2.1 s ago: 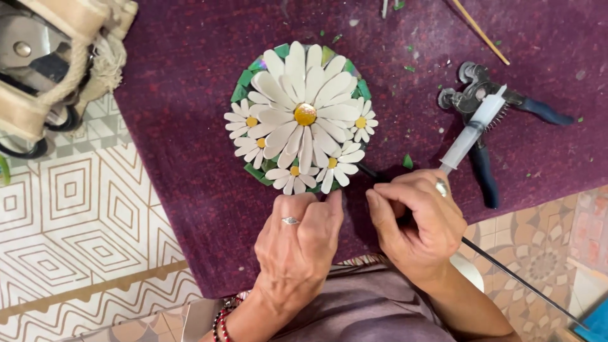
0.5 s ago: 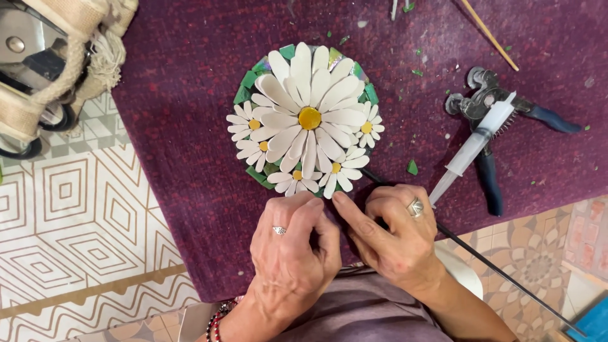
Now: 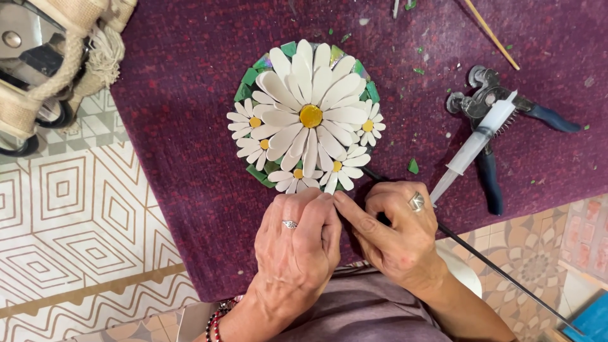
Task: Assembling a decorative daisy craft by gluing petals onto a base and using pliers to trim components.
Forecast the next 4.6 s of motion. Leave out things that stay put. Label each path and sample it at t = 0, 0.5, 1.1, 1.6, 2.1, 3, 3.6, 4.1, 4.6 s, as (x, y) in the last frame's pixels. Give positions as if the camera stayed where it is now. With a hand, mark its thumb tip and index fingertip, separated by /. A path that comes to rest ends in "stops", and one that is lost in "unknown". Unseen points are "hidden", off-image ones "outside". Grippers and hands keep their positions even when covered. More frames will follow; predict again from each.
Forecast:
left hand: (324, 198)/(328, 199) (335, 193)/(329, 194) (333, 191)/(326, 195) (329, 190)/(326, 192) (326, 192)/(322, 192) (319, 210)/(306, 211) (337, 195)/(322, 203) (339, 192)/(318, 190) (334, 214)/(305, 219)
right hand: (350, 214)/(339, 193) (350, 209)/(350, 191) (346, 208)/(346, 191) (349, 209)/(346, 191) (349, 214)/(348, 199) (339, 205)/(333, 191) (356, 221)/(353, 210) (360, 216)/(357, 208) (447, 209)/(454, 201)

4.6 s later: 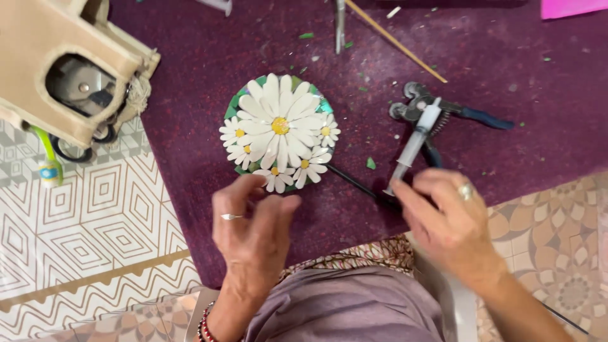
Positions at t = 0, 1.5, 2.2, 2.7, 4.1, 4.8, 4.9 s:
small green leaf-shaped tile: (371, 163) hidden hidden hidden (333, 151) stops
plastic syringe with black plunger seal: (415, 144) (408, 77) stops
left hand: (300, 191)/(280, 197) (226, 192)/(217, 180) (232, 188)/(218, 173) (227, 193)/(228, 182) (221, 206)/(210, 180) stops
right hand: (403, 192)/(402, 182) (361, 166)/(355, 164) (364, 166)/(357, 158) (362, 168)/(356, 164) (336, 157)/(345, 153) (335, 156)/(350, 158) (335, 155)/(351, 159)

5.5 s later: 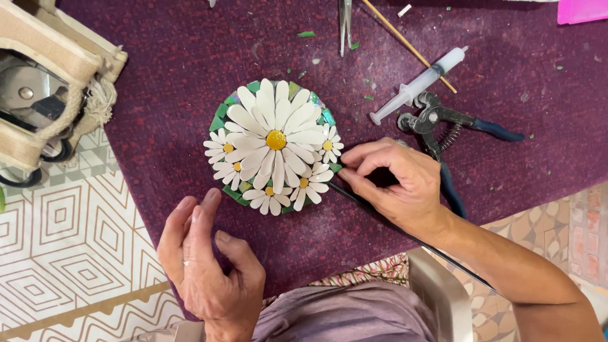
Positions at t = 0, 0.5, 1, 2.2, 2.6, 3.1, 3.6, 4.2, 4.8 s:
left hand: (208, 233)/(205, 201) (207, 233)/(208, 201) (207, 233)/(208, 201) (211, 233)/(212, 208) (211, 234)/(212, 209) (210, 232)/(213, 210) (206, 233)/(215, 209) stops
right hand: (342, 172)/(358, 177) (337, 172)/(363, 162) (337, 170)/(356, 167) (352, 158)/(363, 136) (335, 174)/(341, 156) (344, 164)/(346, 163) (343, 172)/(338, 167) (345, 166)/(339, 162) (342, 166)/(347, 166)

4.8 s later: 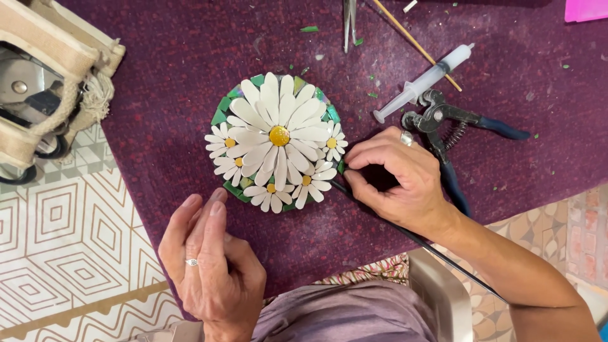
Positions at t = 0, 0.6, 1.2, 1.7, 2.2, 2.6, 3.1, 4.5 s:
left hand: (207, 232)/(221, 208) (207, 231)/(221, 210) (210, 235)/(233, 208) (211, 232)/(237, 207) (211, 233)/(238, 207) stops
right hand: (345, 165)/(351, 165) (340, 169)/(341, 163) (343, 171)/(338, 167) (340, 168)/(342, 167) (341, 173)/(341, 171) (340, 174)/(342, 173) (343, 170)/(341, 164) (340, 171)/(356, 152)

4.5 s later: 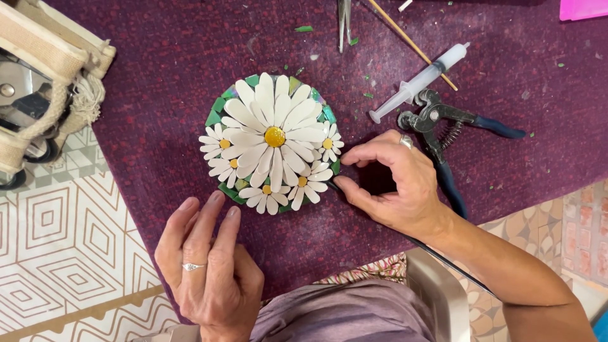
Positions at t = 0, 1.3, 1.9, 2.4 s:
small green leaf-shaped tile: (335, 167) (347, 163) stops
blue-handled tile nipper pliers: (433, 117) (433, 117) (433, 117) (485, 102)
left hand: (207, 233)/(237, 211) (207, 246)/(242, 220) (208, 246)/(238, 221) (222, 241)/(254, 218)
right hand: (336, 172)/(352, 153) (430, 114)/(427, 113) (394, 130)/(408, 59) (485, 127)/(500, 72)

